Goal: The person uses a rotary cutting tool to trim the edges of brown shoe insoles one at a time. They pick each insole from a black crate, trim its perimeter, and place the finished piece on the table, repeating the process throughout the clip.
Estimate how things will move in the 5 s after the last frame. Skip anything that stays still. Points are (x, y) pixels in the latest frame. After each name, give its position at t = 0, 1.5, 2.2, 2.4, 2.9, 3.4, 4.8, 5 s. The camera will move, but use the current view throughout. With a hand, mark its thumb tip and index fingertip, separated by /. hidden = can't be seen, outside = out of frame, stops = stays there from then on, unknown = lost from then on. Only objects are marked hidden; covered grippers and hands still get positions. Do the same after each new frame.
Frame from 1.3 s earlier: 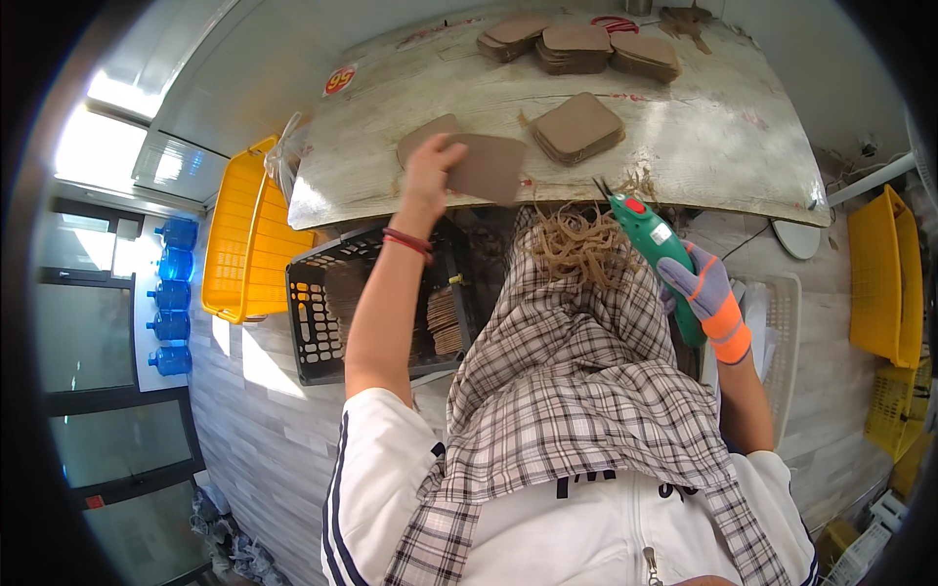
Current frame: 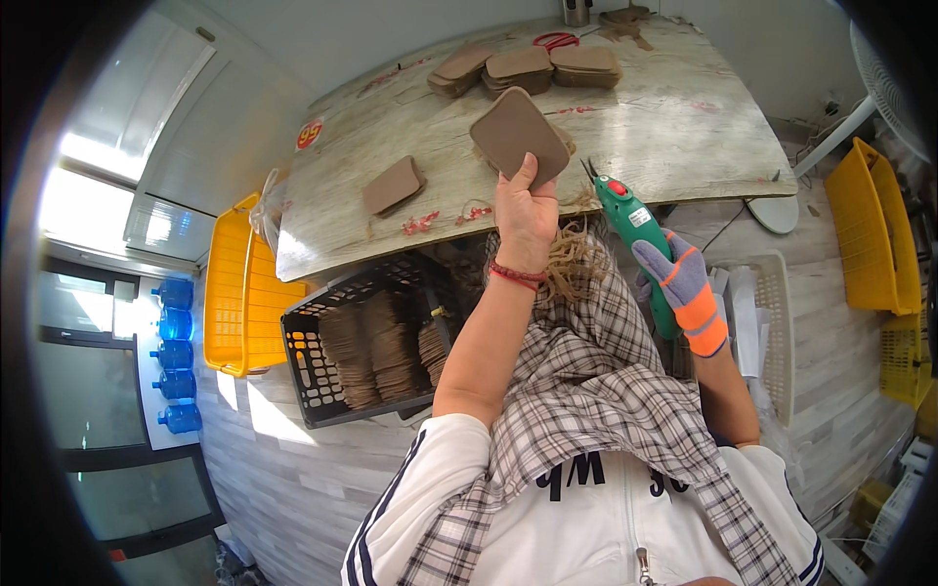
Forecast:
green electric cutter: (636, 229) (642, 242) (622, 255) (622, 258) (606, 263) (590, 255) (636, 230) (635, 229)
brown insole piece: (519, 138) (555, 224) (511, 229) (511, 232) (524, 253) (493, 240) (390, 184) (390, 184)
left hand: (527, 154)/(517, 140) (539, 236)/(548, 215) (500, 212)/(496, 202) (501, 213)/(498, 203) (524, 236)/(524, 224) (472, 218)/(473, 203) (536, 156)/(524, 142) (542, 158)/(531, 147)
right hand: (637, 245)/(639, 243) (645, 263)/(647, 255) (629, 275)/(632, 271) (628, 279)/(630, 273) (611, 282)/(613, 270) (596, 272)/(599, 264) (636, 247)/(641, 241) (635, 247)/(637, 240)

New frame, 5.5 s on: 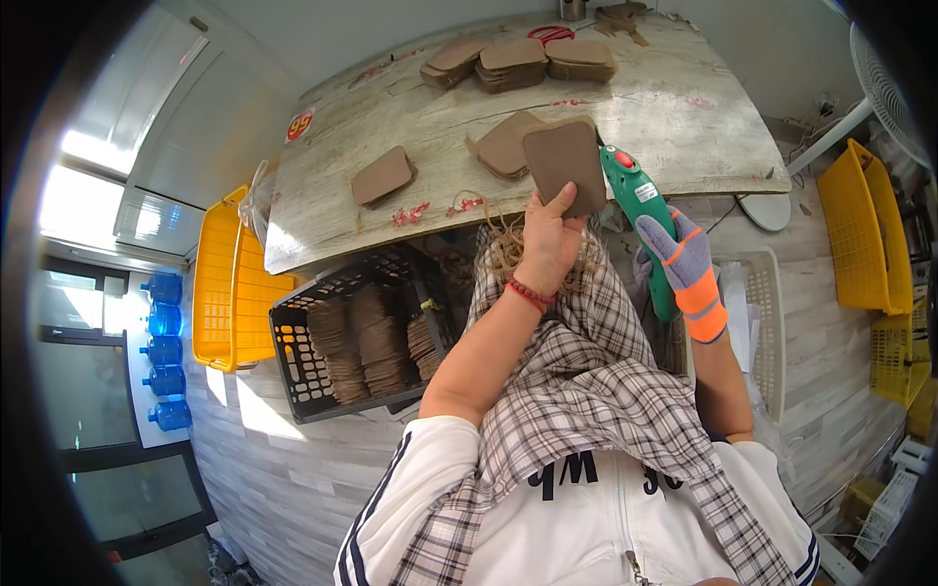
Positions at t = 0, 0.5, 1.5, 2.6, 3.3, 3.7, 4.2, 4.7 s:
green electric cutter: (640, 202) (647, 230) (611, 252) (601, 246) (627, 247) (633, 220) (634, 216) (647, 198)
brown insole piece: (564, 167) (549, 188) (505, 227) (369, 172) (377, 175) stops
brown insole piece: (507, 142) (507, 142) (507, 142) (507, 142) (526, 139) (521, 124) (544, 139) (566, 171)
left hand: (570, 185)/(561, 169) (536, 202)/(538, 180) (497, 210)/(497, 198) (354, 167)/(342, 161) (519, 157)/(497, 150) (526, 145)/(515, 132) (547, 156)/(534, 141) (563, 189)/(558, 169)
right hand: (641, 220)/(642, 220) (654, 250)/(655, 243) (618, 271)/(621, 263) (607, 265)/(609, 258) (631, 261)/(634, 255) (635, 240)/(637, 236) (632, 233)/(634, 231) (651, 215)/(651, 216)

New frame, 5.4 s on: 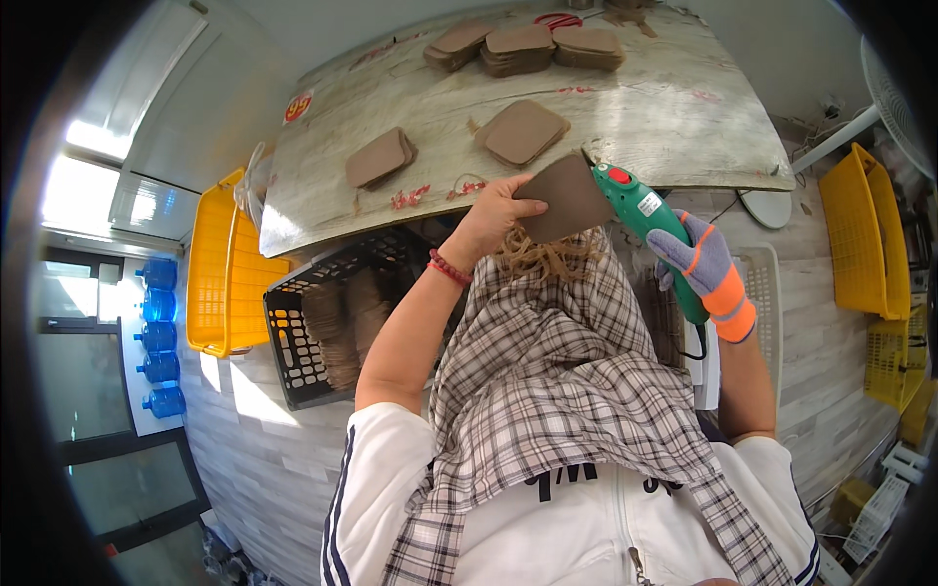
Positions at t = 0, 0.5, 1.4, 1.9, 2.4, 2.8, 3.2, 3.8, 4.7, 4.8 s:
green electric cutter: (646, 215) (633, 232) (570, 222) (624, 229) (636, 230) (640, 211) (640, 209) (651, 193) (632, 225) (630, 229)
brown insole piece: (561, 198) (519, 198) (521, 250) (375, 153) stops
brown insole piece: (522, 130) (522, 130) (522, 130) (522, 130) (536, 130) (527, 115) (546, 123) (569, 164) (531, 213) (518, 211)
left hand: (545, 204)/(553, 184) (504, 180)/(503, 168) (526, 225)/(532, 208) (458, 136)/(432, 112) (526, 150)/(506, 141) (534, 137)/(524, 122) (553, 145)/(540, 126) (567, 187)/(561, 162) (517, 213)/(522, 189) (506, 202)/(505, 184)
right hand: (650, 236)/(652, 229) (639, 252)/(640, 246) (579, 242)/(584, 235) (625, 243)/(631, 240) (638, 246)/(642, 242) (638, 231)/(641, 225) (638, 229)/(640, 225) (654, 211)/(655, 213) (634, 247)/(637, 241) (632, 250)/(636, 245)

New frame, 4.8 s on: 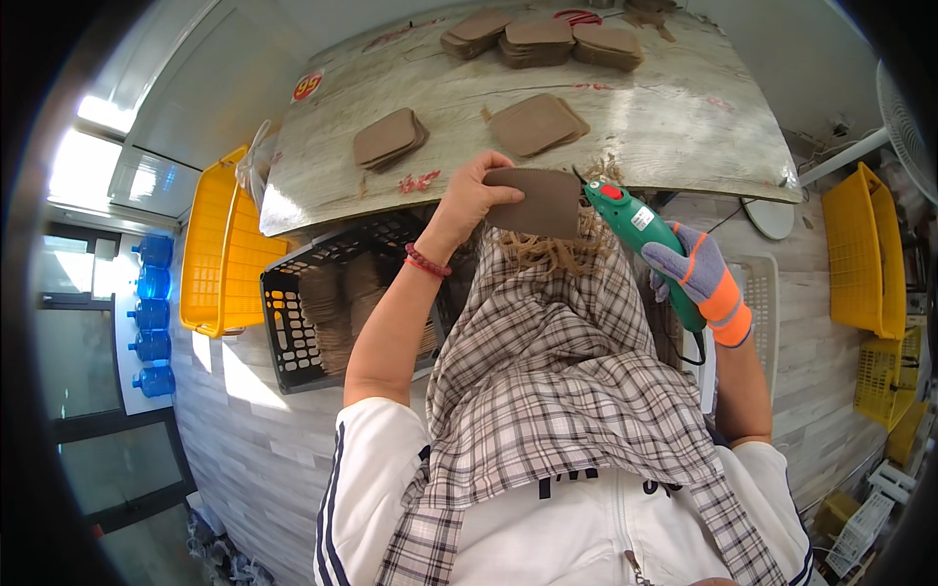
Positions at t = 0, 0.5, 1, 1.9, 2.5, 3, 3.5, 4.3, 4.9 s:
green electric cutter: (642, 229) (620, 239) (586, 231) (637, 234) (645, 218) (662, 203) (663, 206) (646, 228) (633, 241)
brown insole piece: (533, 202) (529, 216) (532, 246) (386, 135) stops
brown insole piece: (533, 123) (533, 123) (533, 123) (545, 130) (554, 115) (590, 148) (585, 170) (564, 215) (523, 207)
left hand: (518, 193)/(518, 175) (526, 193)/(526, 183) (534, 218)/(537, 202) (530, 144)/(512, 127) (561, 134)/(543, 118) (596, 172)/(582, 150) (582, 196)/(575, 172) (540, 226)/(548, 200) (513, 188)/(510, 175)
right hand: (644, 250)/(647, 245) (625, 260)/(627, 254) (595, 248)/(599, 242) (639, 249)/(641, 249) (644, 237)/(646, 233) (659, 224)/(660, 223) (666, 229)/(666, 225) (649, 252)/(650, 243) (639, 261)/(637, 251)

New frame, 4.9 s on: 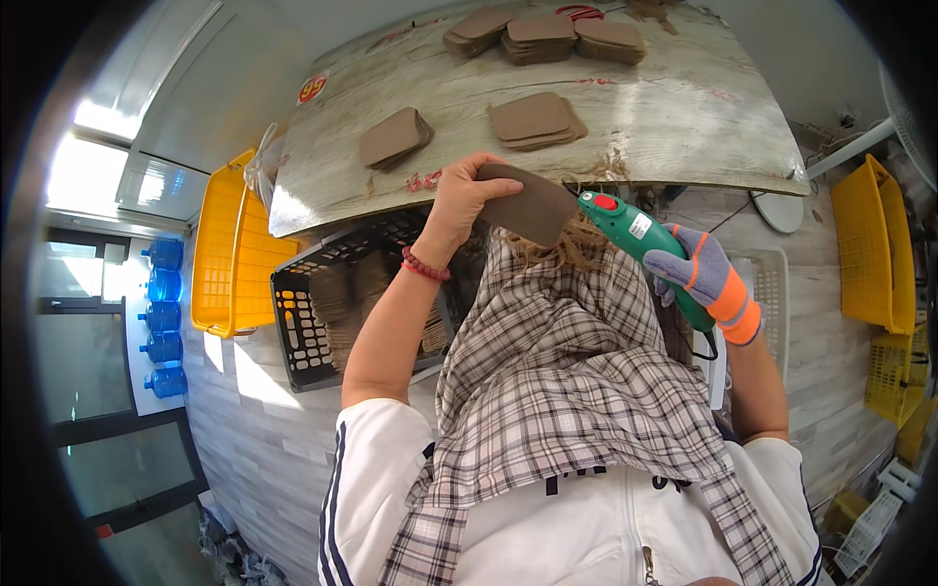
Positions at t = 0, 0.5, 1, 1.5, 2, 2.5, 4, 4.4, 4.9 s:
green electric cutter: (639, 236) (615, 233) (626, 219) (640, 229) (650, 223) (652, 207) (656, 217) (654, 230) (652, 241)
brown insole piece: (528, 204) (541, 229) (401, 140) (388, 135) stops
brown insole piece: (529, 116) (529, 116) (529, 116) (529, 116) (532, 127) (560, 111) (577, 209) (542, 196) (544, 197)
left hand: (518, 185)/(515, 173) (536, 213)/(543, 183) (390, 136)/(385, 119) (517, 126)/(503, 106) (523, 139)/(513, 131) (569, 131)/(551, 114) (558, 220)/(567, 189) (526, 176)/(520, 166) (529, 177)/(528, 164)
right hand: (645, 256)/(643, 246) (620, 255)/(622, 243) (630, 238)/(631, 231) (647, 246)/(648, 245) (650, 239)/(655, 235) (651, 225)/(652, 223) (658, 239)/(661, 237) (658, 251)/(659, 249) (656, 262)/(657, 260)

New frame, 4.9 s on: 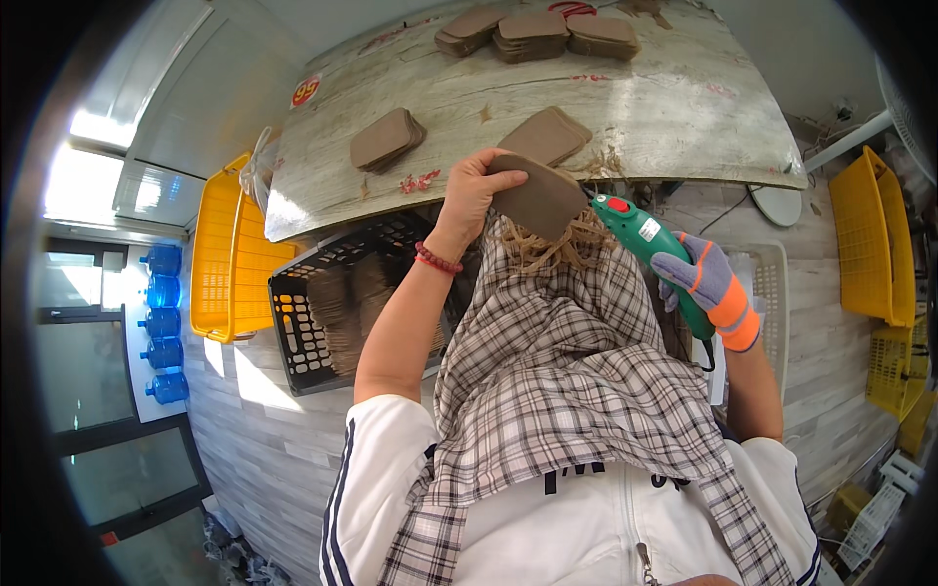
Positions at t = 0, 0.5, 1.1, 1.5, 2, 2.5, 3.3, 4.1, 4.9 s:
green electric cutter: (648, 239) (617, 228) (624, 238) (606, 232) (607, 216) (608, 215) (634, 218) (644, 225) (652, 200)
brown insole piece: (538, 196) (548, 228) (504, 204) (517, 214) (507, 205) (498, 192) (379, 132) stops
brown insole piece: (545, 136) (545, 136) (545, 136) (545, 136) (545, 136) (545, 136) (545, 136) (536, 130) (564, 115)
left hand: (523, 176)/(522, 163) (544, 205)/(547, 192) (496, 183)/(492, 169) (514, 193)/(512, 179) (501, 187)/(501, 175) (485, 170)/(481, 160) (357, 126)/(354, 120) (529, 151)/(507, 144) (574, 135)/(555, 117)
right hand: (653, 259)/(653, 257) (623, 248)/(628, 241) (626, 257)/(632, 250) (611, 253)/(617, 245) (610, 237)/(616, 233) (612, 237)/(620, 234) (639, 233)/(643, 232) (646, 242)/(650, 239) (650, 218)/(653, 216)

